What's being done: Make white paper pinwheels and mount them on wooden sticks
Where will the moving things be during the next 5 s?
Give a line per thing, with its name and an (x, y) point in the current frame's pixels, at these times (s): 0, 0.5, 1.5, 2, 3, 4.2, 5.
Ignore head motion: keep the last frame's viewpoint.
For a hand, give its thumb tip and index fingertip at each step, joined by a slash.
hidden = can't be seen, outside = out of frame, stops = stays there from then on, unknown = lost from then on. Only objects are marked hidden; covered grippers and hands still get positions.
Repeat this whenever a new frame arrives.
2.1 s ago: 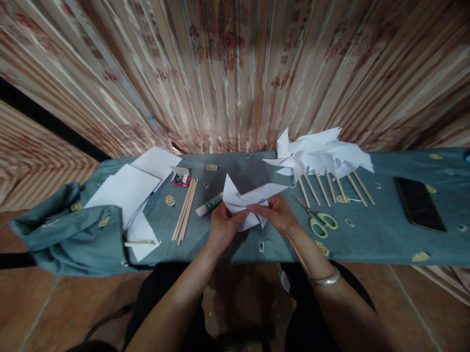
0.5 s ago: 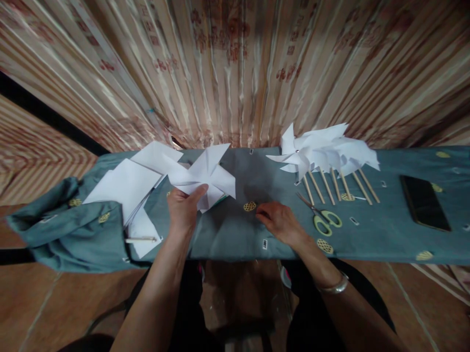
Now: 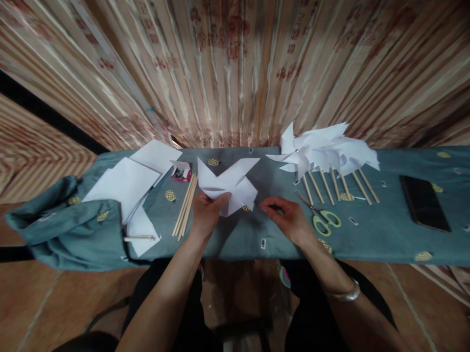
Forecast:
white paper pinwheel: (229, 189) (249, 195) (252, 197) (253, 196) (252, 200) (252, 202) (248, 199)
left hand: (232, 193)/(226, 187) (252, 199)/(252, 197) (256, 201)/(255, 196) (258, 202)/(256, 196) (255, 202)/(255, 197) (256, 205)/(254, 201) (256, 202)/(253, 195)
right hand: (263, 208)/(259, 209) (259, 203)/(256, 204) (261, 201)/(259, 202) (259, 200)/(257, 201) (258, 201)/(259, 199) (259, 203)/(261, 198) (262, 206)/(254, 201)

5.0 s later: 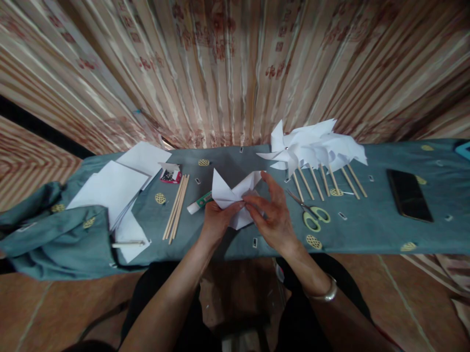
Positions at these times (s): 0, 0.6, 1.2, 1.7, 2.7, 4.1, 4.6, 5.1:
white paper pinwheel: (237, 199) (242, 205) (237, 197) (241, 195) (227, 189) (235, 195) (262, 209) (259, 211)
small metal thumbtack: (243, 200) (248, 208) (262, 202) (266, 209) (274, 219) stops
left hand: (245, 202)/(242, 195) (249, 208)/(245, 202) (243, 199)/(239, 194) (244, 198)/(240, 194) (232, 192)/(227, 190) (240, 197)/(234, 192) (264, 212)/(258, 209) (262, 216)/(256, 211)
right hand: (251, 206)/(243, 201) (251, 210)/(250, 210) (264, 205)/(264, 206) (281, 213)/(273, 211) (281, 220)/(278, 219) (285, 221)/(281, 219) (274, 219)/(268, 201) (259, 222)/(261, 207)

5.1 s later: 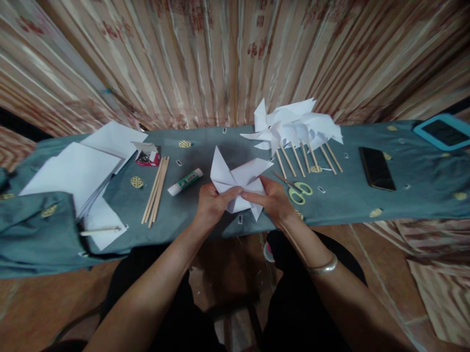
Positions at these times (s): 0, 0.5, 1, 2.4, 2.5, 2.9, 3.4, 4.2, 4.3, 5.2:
white paper pinwheel: (240, 186) (238, 189) (210, 174) (217, 176) (218, 176) (218, 177) (219, 177) (221, 177) stops
small metal thumbtack: (258, 199) (258, 199) (258, 199) (258, 199) (258, 199) (261, 199) (266, 201) (266, 194) (265, 196) hidden
left hand: (243, 189)/(238, 187) (242, 196)/(236, 189) (216, 180)/(208, 174) (223, 180)/(215, 174) (223, 179)/(216, 175) (224, 180)/(216, 174) (225, 181)/(217, 173) (224, 183)/(219, 174) (224, 183)/(219, 174) (228, 185)/(222, 179)
right hand: (240, 194)/(243, 182) (240, 195)/(242, 184) (258, 196)/(259, 197) (267, 199)/(264, 201) (263, 200)/(262, 201) (264, 201)/(261, 204) (272, 204)/(265, 204) (270, 197)/(266, 198) (268, 198)/(265, 199) (267, 207)/(264, 207)

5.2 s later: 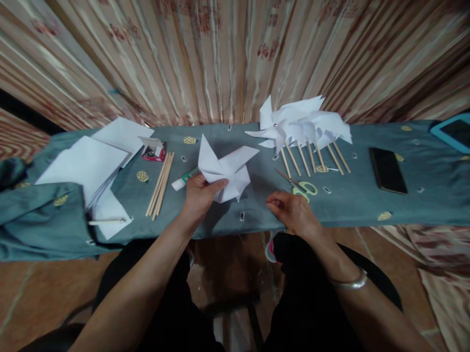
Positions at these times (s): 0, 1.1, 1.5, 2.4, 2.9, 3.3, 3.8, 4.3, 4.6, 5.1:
left hand: (230, 181)/(225, 175) (237, 180)/(235, 175) (233, 178)/(232, 174) (232, 179)/(231, 175) (230, 179)/(231, 175) (229, 178)/(230, 172) (229, 174)/(227, 170) stops
right hand: (270, 205)/(266, 205) (239, 181)/(238, 182) (235, 181)/(235, 180) (235, 181)/(235, 180) (233, 181)/(234, 180) (231, 178)/(232, 178) (231, 175)/(232, 175) (232, 173)/(233, 174) (233, 173)/(234, 173) (241, 167)/(244, 159)

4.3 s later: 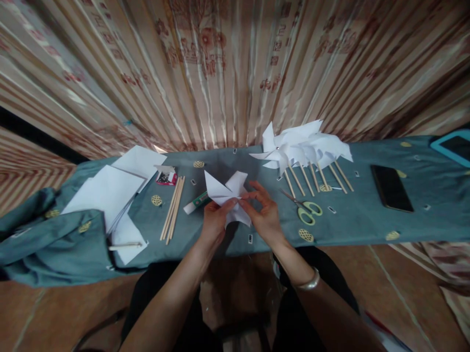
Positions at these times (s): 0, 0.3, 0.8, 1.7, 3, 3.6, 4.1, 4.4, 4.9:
left hand: (238, 200)/(234, 196) (240, 199)/(236, 195) (238, 201)/(234, 196) (232, 195)/(226, 188) (233, 196)/(227, 192) (233, 197)/(228, 186) (233, 197)/(228, 190) (237, 199)/(233, 193) (238, 201)/(236, 196)
right hand: (241, 201)/(242, 200) (242, 199)/(243, 199) (249, 195)/(251, 186) (253, 192)/(253, 185) (242, 203)/(241, 205) stops

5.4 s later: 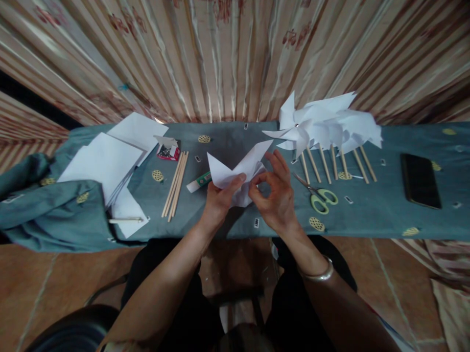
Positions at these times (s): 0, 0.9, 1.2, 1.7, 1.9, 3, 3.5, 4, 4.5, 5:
white paper pinwheel: (242, 176) (240, 178) (241, 178) (239, 178) (238, 176) (239, 175) (236, 172) (236, 173) (250, 184) (250, 184)
left hand: (246, 176)/(244, 170) (250, 182)/(242, 177) (248, 184)/(240, 177) (247, 180)/(239, 172) (243, 178)/(237, 170) (246, 179)/(242, 170) (240, 174)/(234, 166) (239, 175)/(234, 168) (255, 187)/(251, 180) (255, 190)/(252, 180)
right hand: (252, 184)/(253, 187) (251, 183)/(252, 186) (252, 184)/(252, 186) (251, 182)/(260, 171) (253, 181)/(266, 164) (248, 180)/(252, 185) (263, 172)/(261, 178) (265, 178)/(266, 178) (255, 192)/(258, 174) (254, 189)/(257, 177)

